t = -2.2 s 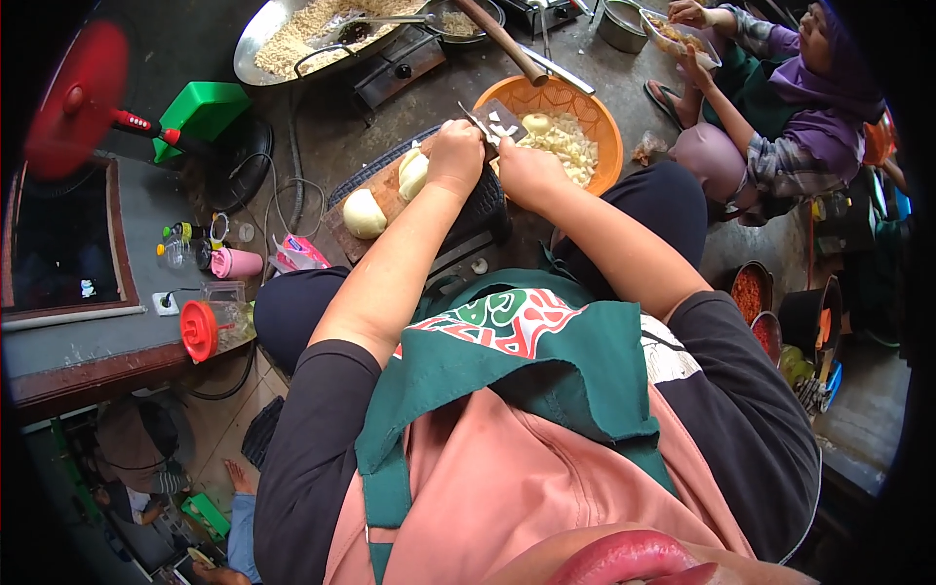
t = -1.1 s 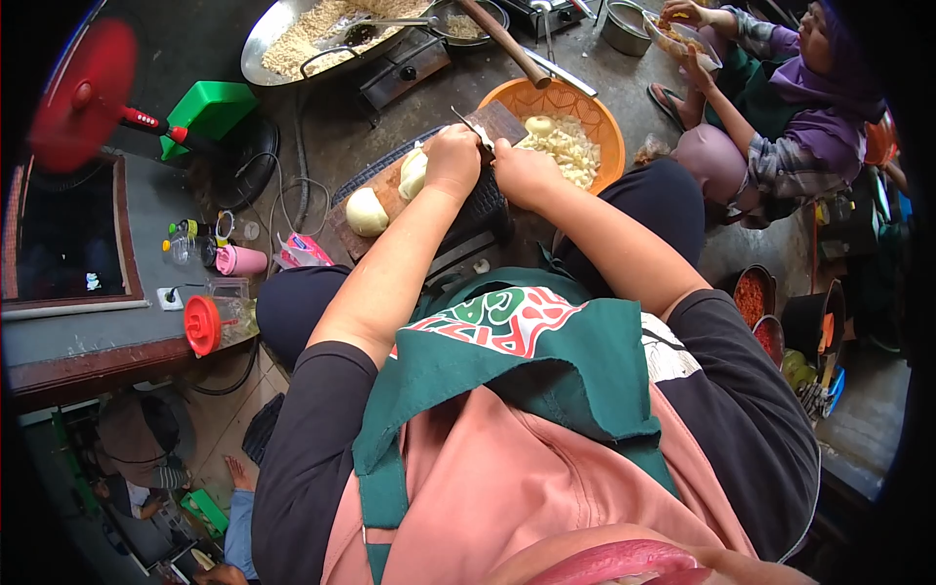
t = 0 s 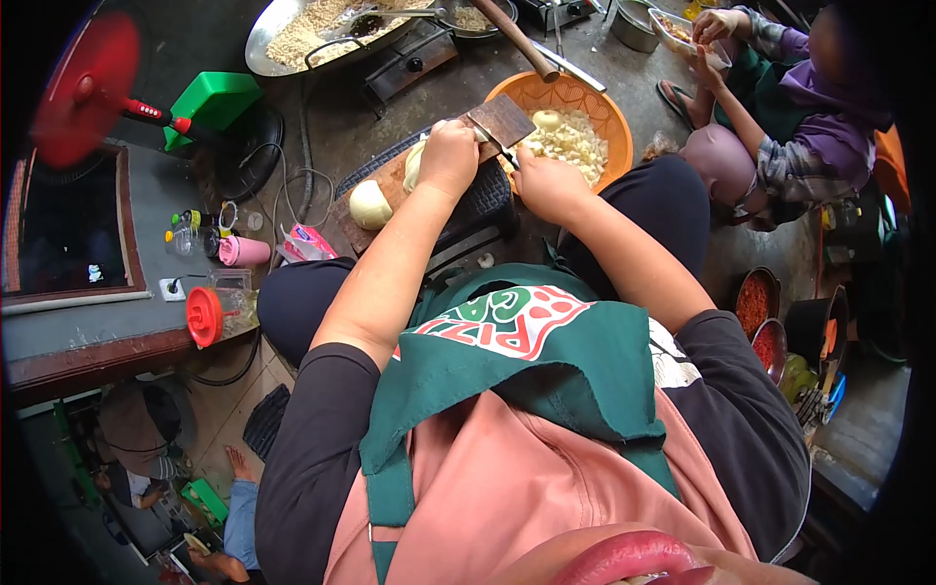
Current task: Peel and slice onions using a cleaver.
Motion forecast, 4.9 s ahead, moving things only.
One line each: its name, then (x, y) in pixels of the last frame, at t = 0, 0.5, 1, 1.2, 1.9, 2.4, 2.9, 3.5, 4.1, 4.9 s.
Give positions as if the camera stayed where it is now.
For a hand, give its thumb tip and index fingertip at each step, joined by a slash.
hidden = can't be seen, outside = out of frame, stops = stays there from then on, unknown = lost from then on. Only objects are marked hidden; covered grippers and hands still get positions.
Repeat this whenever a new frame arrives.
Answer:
kitchen knife: (493, 139) (482, 126) (469, 125) (477, 124) (478, 120) (466, 135) (469, 141) (477, 125) (482, 131) (551, 107)
left hand: (475, 143)/(474, 139) (474, 143)/(475, 141) (472, 142)/(473, 142) (471, 141)/(471, 141) (467, 146)/(469, 146) (463, 144)/(465, 143) (461, 154)/(457, 151) (461, 147)/(460, 146) (392, 157)/(395, 155) (402, 163)/(403, 156)
right hand: (515, 173)/(530, 167) (503, 156)/(516, 154) (504, 161)/(507, 155) (502, 154)/(509, 151) (495, 153)/(510, 147) (488, 161)/(499, 154) (489, 173)/(501, 162) (496, 160)/(511, 154) (509, 166)/(522, 158) (561, 138)/(573, 137)

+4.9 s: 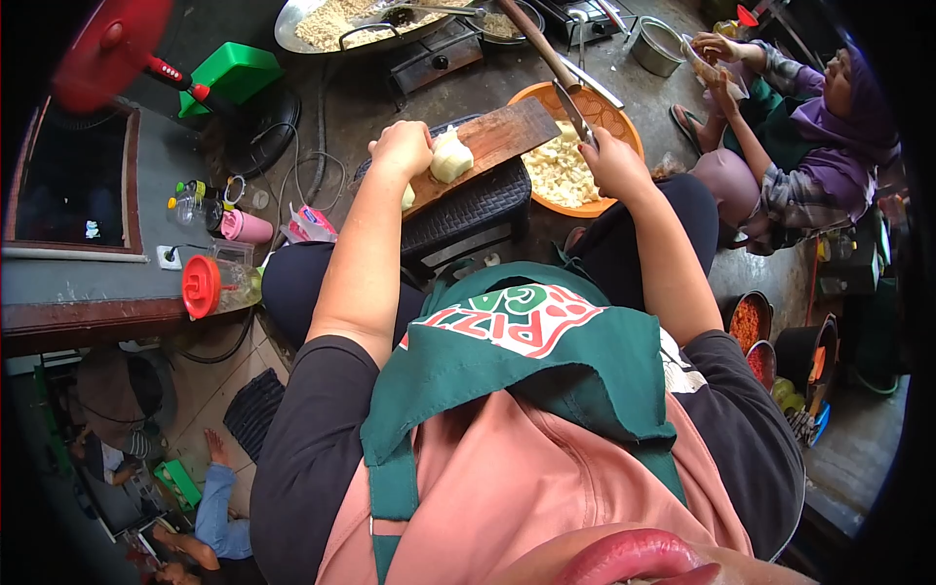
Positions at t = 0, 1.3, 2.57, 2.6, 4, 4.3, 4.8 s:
kitchen knife: (575, 116) (549, 129) (511, 130) (510, 133) (498, 126) (562, 100) (516, 130)
large peeled onion: (450, 158) (453, 161) (497, 129) stops
left hand: (425, 153)/(426, 146) (449, 144)/(448, 134) (500, 154)/(486, 124) (500, 155)/(486, 124) (496, 158)/(485, 127) (500, 151)/(491, 121) (505, 150)/(494, 116)
right hand: (582, 145)/(593, 147) (561, 162)/(573, 162) (530, 168)/(545, 164) (530, 168)/(545, 165) (515, 163)/(526, 161) (570, 128)/(581, 132) (532, 167)/(548, 164)

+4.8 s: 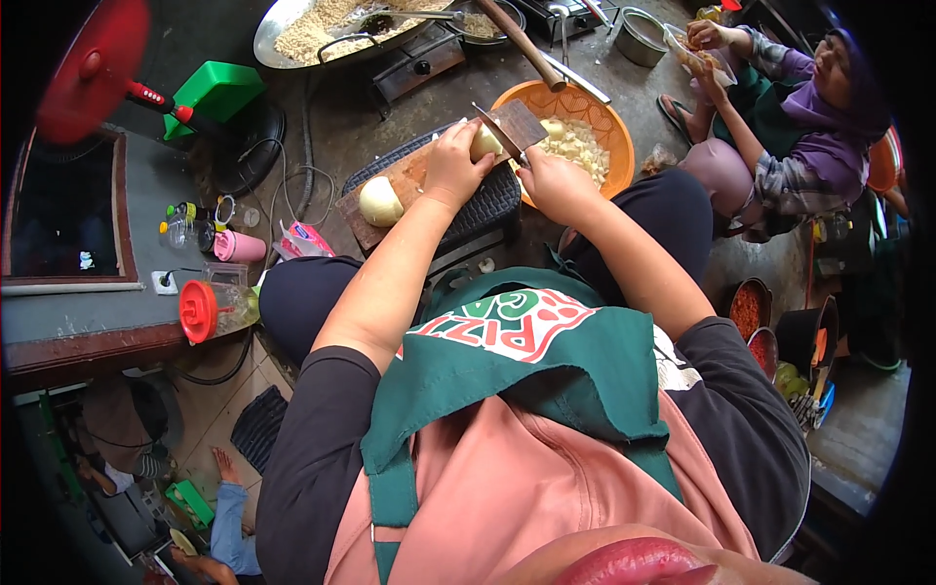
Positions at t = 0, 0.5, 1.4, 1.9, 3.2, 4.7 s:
kitchen knife: (502, 135) (495, 132) (483, 123) (540, 102) (493, 137) (502, 136)
right hand: (520, 172)/(536, 167) (515, 164)/(530, 162) (508, 168)/(518, 165) (550, 135)/(559, 137) (508, 171)/(519, 177) (515, 174)/(528, 175)

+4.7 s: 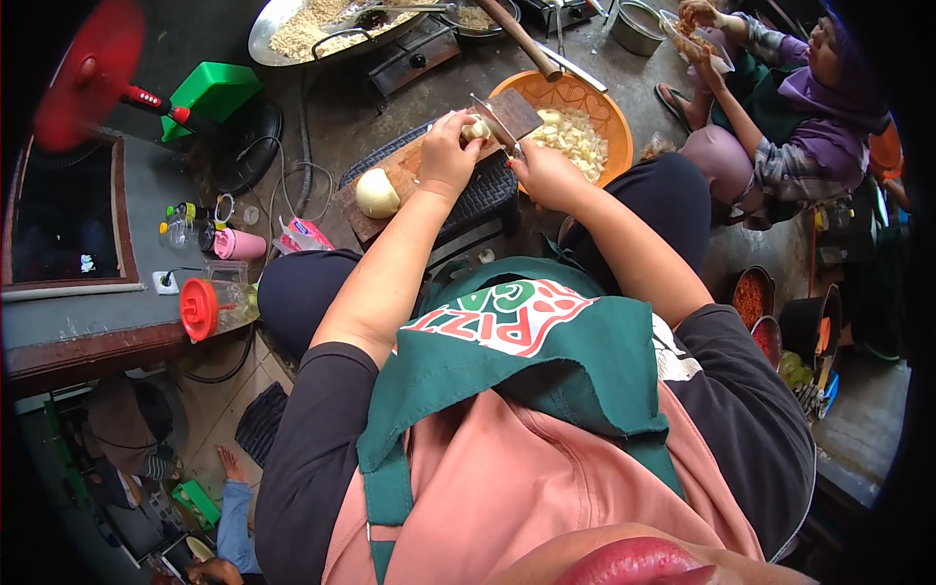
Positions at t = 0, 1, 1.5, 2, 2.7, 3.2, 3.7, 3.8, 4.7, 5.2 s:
kitchen knife: (497, 126) (474, 120) (493, 130) (507, 131) (488, 128) (478, 121) (474, 122) (480, 127) (478, 122) (472, 123)
right hand: (511, 163)/(524, 164) (501, 155)/(506, 151) (517, 156)/(527, 154) (518, 164)/(532, 165) (511, 165)/(524, 159) (511, 153)/(513, 147) (504, 156)/(509, 150) (504, 157)/(509, 151) (501, 159)/(516, 151) (506, 158)/(509, 154)

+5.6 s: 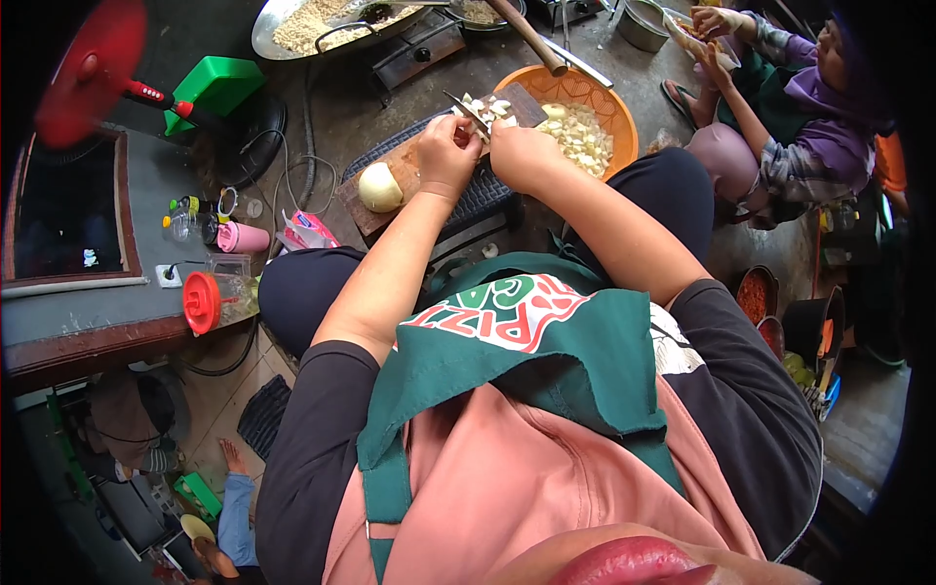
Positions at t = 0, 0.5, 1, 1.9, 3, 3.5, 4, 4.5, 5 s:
kitchen knife: (469, 114) (478, 126) (480, 110) (526, 106) (495, 63) (523, 62) (575, 68) stops
left hand: (475, 133)/(467, 123) (475, 133)/(469, 124) (472, 136)/(469, 116) (413, 108)/(406, 100) (342, 164)/(327, 161) (355, 148)/(344, 139) (474, 108)/(456, 110) (454, 111)/(446, 109) (480, 131)/(471, 122)
right hand: (500, 149)/(504, 143) (509, 160)/(511, 156) (501, 151)/(519, 144) (548, 139)/(550, 136) (518, 88)/(525, 83) (548, 98)/(557, 103) (586, 102)/(585, 108) (587, 101)/(587, 109) (579, 98)/(578, 89)

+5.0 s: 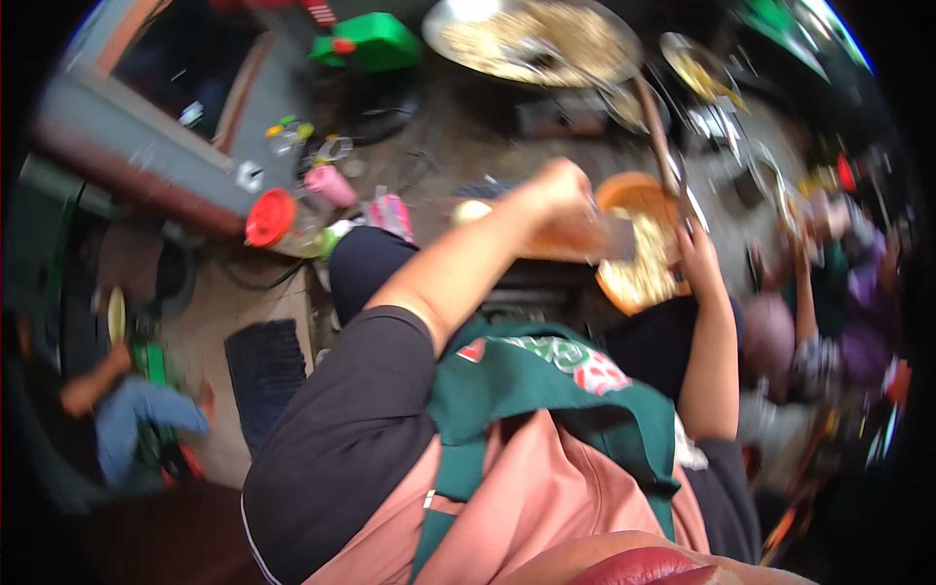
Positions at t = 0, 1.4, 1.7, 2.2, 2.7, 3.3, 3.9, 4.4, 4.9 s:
kitchen knife: (684, 197) (655, 210) (631, 211) (612, 221) (611, 221) (574, 235) (572, 234) (569, 241) (578, 231)
left hand: (587, 215)/(583, 204) (546, 246)/(549, 235) (538, 240)/(538, 229) (553, 225)/(552, 220) (555, 225)/(553, 222) (557, 229)/(555, 214) (556, 223)/(550, 222) stops
right hand: (678, 227)/(680, 219) (663, 234)/(662, 242) (644, 239)/(639, 247) (619, 259)/(618, 262) (615, 254)/(618, 245) (589, 289)/(586, 249) (584, 285)/(582, 246) (582, 295)/(577, 255) (589, 286)/(584, 247)

